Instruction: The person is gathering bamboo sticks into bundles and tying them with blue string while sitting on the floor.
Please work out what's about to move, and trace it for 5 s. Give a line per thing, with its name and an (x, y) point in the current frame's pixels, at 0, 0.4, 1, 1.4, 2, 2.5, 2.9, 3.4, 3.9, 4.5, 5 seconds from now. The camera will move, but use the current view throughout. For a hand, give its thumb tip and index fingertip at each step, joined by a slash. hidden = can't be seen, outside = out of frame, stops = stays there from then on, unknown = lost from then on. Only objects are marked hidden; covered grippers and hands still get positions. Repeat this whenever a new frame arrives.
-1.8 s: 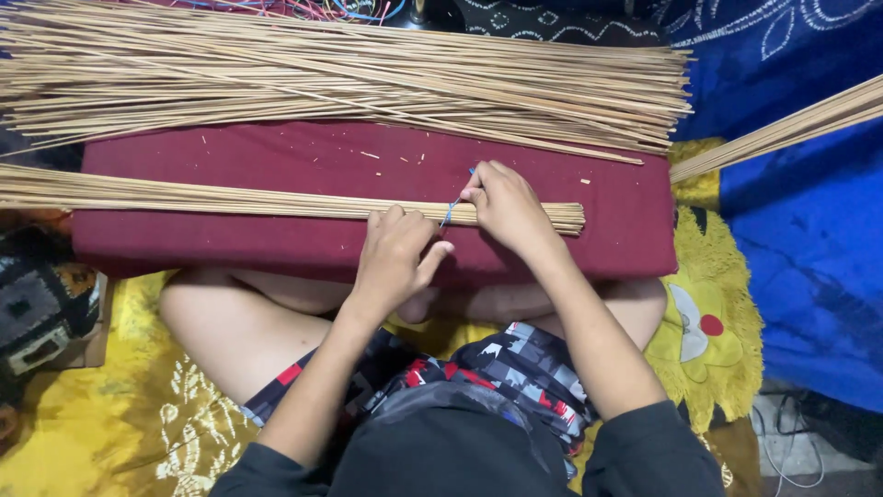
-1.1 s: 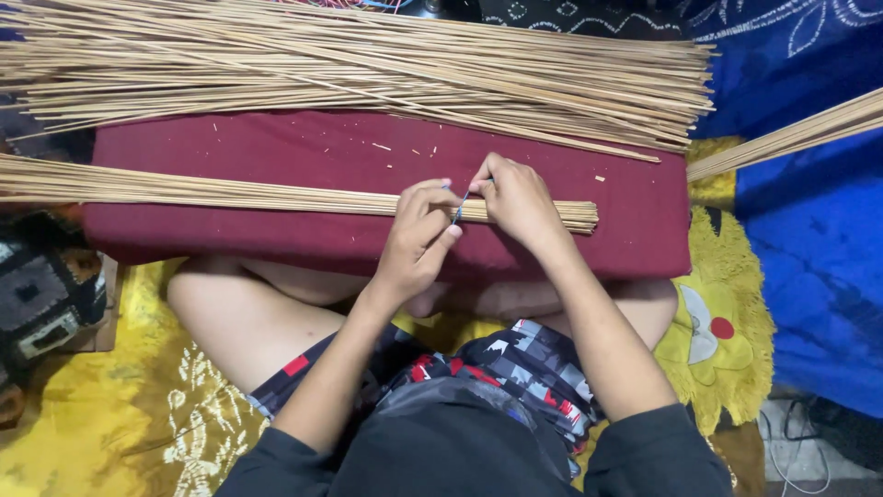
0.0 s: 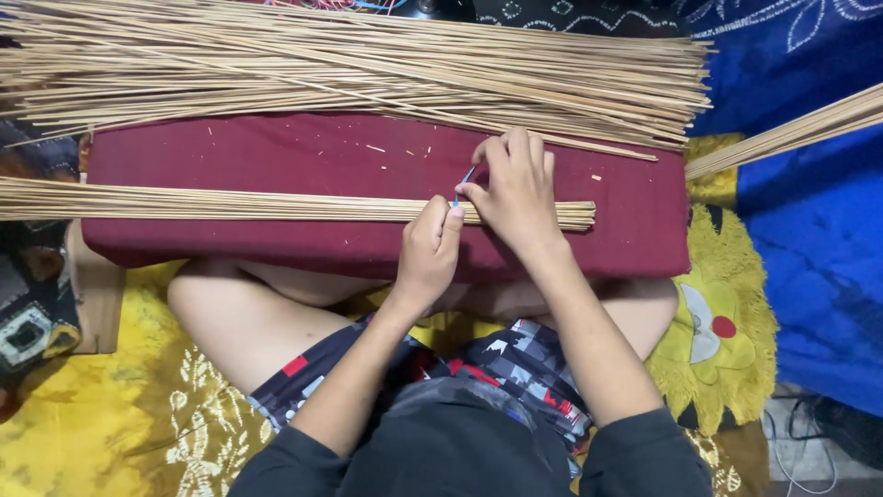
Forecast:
small bundle of bamboo sticks: (297, 206) (300, 206) (301, 193) (310, 196) (295, 192) (287, 190) (288, 197) (293, 195) (297, 205) (317, 204) (304, 192)
blue string: (459, 193) (452, 180) (439, 164) (437, 173) (451, 193) (448, 190) (447, 179) (468, 173) (473, 205) (469, 228) (457, 203)
left hand: (457, 208)/(448, 233) (454, 203)/(448, 229) (451, 195)/(447, 221) (454, 197)/(447, 221) (441, 199)/(427, 226) (441, 201)/(430, 204) (445, 194)/(440, 198) (449, 213)/(447, 194) (453, 216)/(442, 211) (457, 183)/(456, 169) (446, 204)/(452, 177)
right hand: (463, 192)/(480, 163) (451, 194)/(451, 190) (428, 140)/(412, 166) (424, 154)/(421, 174) (431, 138)/(421, 160) (432, 132)/(419, 156) (433, 126)/(417, 148) (464, 183)/(470, 141) (486, 231)/(491, 198) (503, 212)/(509, 192) (456, 223)/(470, 174)

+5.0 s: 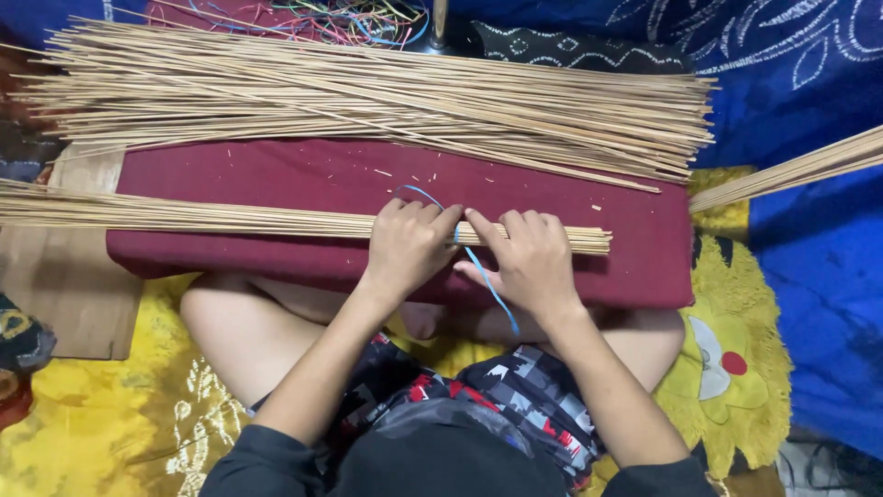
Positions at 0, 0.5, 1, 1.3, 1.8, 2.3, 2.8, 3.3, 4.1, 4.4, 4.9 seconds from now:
blue string: (458, 236) (457, 229) (455, 234) (459, 233) (456, 234) (457, 236) (453, 231) (456, 234) (454, 238) (453, 236) (484, 204)
left hand: (450, 236)/(455, 210) (449, 235)/(455, 223) (451, 196)/(447, 146) (468, 187)/(477, 191) (466, 181)/(475, 185) (460, 176)/(469, 179) (458, 172)/(467, 175) (458, 179)/(469, 180) (443, 168)/(454, 170) (444, 181)/(453, 191) (477, 215)/(479, 222)
right hand: (456, 257)/(470, 210) (467, 238)/(462, 217) (467, 242)/(462, 219) (467, 245)/(466, 220) (465, 260)/(468, 261) (487, 257)/(456, 275) (470, 256)/(473, 246) (489, 251)/(500, 252) (469, 270)/(487, 284) (483, 252)/(487, 265) (512, 192)/(511, 197)

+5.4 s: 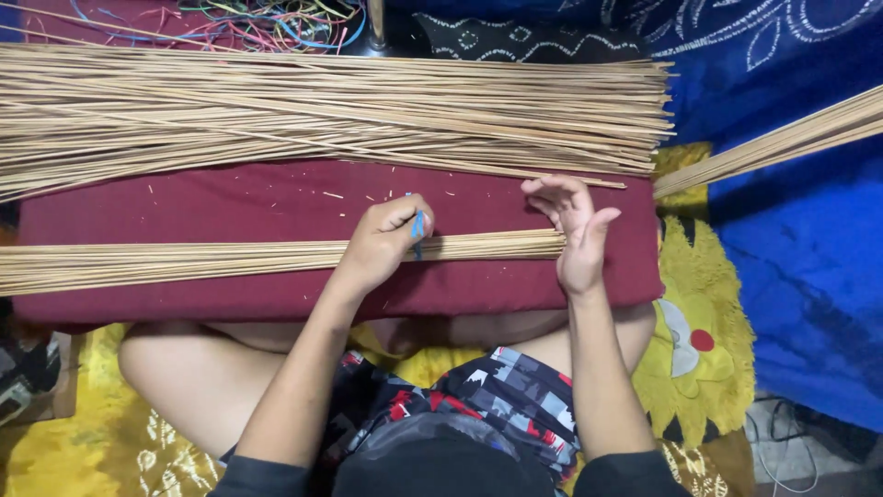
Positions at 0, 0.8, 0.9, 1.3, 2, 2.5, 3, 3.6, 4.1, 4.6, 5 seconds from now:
small bundle of bamboo sticks: (280, 257) (280, 258) (279, 258) (276, 252) (270, 263) (253, 267) (267, 266) (269, 266) (256, 271) stops
blue string: (418, 229) (429, 227) (429, 226) (428, 217) (415, 246) (421, 230) (416, 254) (424, 233) (412, 248) (411, 258) (416, 258)
left hand: (431, 218)/(435, 236) (437, 220)/(435, 242) (436, 220)/(434, 242) (433, 218)/(423, 242) (432, 223)/(427, 248) (432, 231)/(427, 254) (433, 230)/(428, 255) (435, 229)/(432, 256) (407, 226)/(418, 200) (381, 244)/(387, 226) (406, 244)/(399, 222)
right hand: (625, 215)/(543, 178) (558, 229)/(494, 208) (497, 243)/(488, 222) (487, 258)/(492, 236) (494, 241)/(490, 217) (508, 232)/(502, 219) (614, 198)/(561, 156) (425, 277)/(432, 258) (416, 266)/(414, 259) (421, 257)/(419, 256) (436, 254)/(436, 258)

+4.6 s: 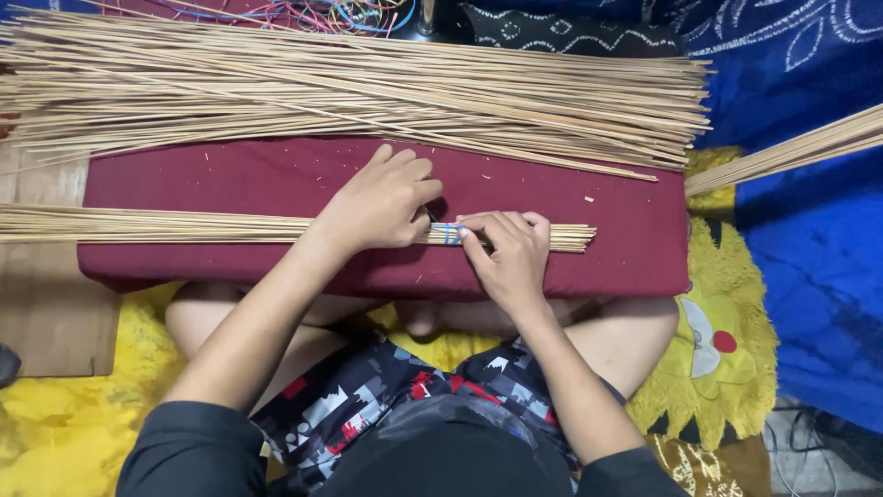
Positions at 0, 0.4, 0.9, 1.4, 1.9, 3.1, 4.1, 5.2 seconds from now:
blue string: (448, 231) (453, 231) (449, 232) (446, 240) (449, 235) (454, 204) (455, 219) (449, 226)
left hand: (420, 215)/(426, 199) (443, 218)/(438, 196) (443, 219)/(422, 198) (451, 216)/(419, 206) (454, 207)/(428, 196) (444, 211)/(427, 214) (450, 213)/(439, 214) (446, 198)/(421, 196)
right hand: (459, 229)/(457, 228) (474, 226)/(474, 230) (478, 225)/(470, 237) (442, 264)/(428, 275) (445, 254)/(432, 266) (628, 175)/(551, 167) (449, 241)/(450, 218) (443, 255)/(439, 257)

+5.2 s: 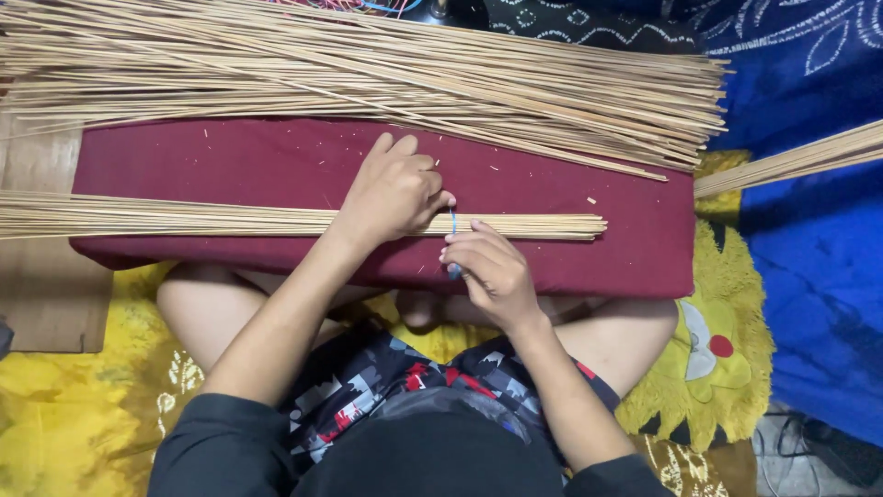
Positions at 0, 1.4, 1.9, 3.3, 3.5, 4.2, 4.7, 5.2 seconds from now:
left hand: (452, 198)/(426, 195) (450, 193)/(432, 191) (450, 217)/(453, 217) (451, 190)/(430, 192) (451, 187)/(427, 196) (417, 185)/(412, 156) (442, 202)/(434, 213) (448, 229)/(441, 235)
right hand: (449, 258)/(444, 260) (455, 155)/(444, 167) (440, 162)/(440, 165) (458, 227)/(459, 239) (453, 221)/(461, 228) (454, 221)/(454, 219) (457, 216)/(457, 216) (454, 207)/(457, 207)

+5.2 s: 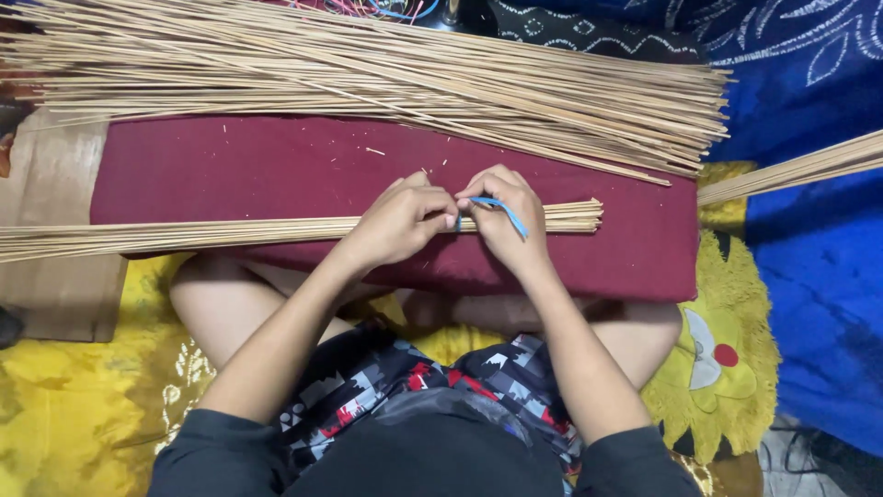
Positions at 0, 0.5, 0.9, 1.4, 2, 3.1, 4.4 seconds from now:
blue string: (461, 213) (466, 204) (458, 199) (453, 187) (453, 209) (452, 204) (459, 210)
left hand: (453, 224)/(445, 230) (458, 220)/(456, 229) (451, 212)/(452, 220) (448, 200)/(451, 208) (402, 221)/(408, 229) (441, 211)/(438, 206) (447, 216)/(444, 220)
right hand: (459, 202)/(462, 203) (457, 193)/(463, 191) (478, 191)/(488, 196) (453, 224)/(457, 219) (459, 216)/(463, 216) (457, 215)/(461, 217) (464, 208)/(468, 208)

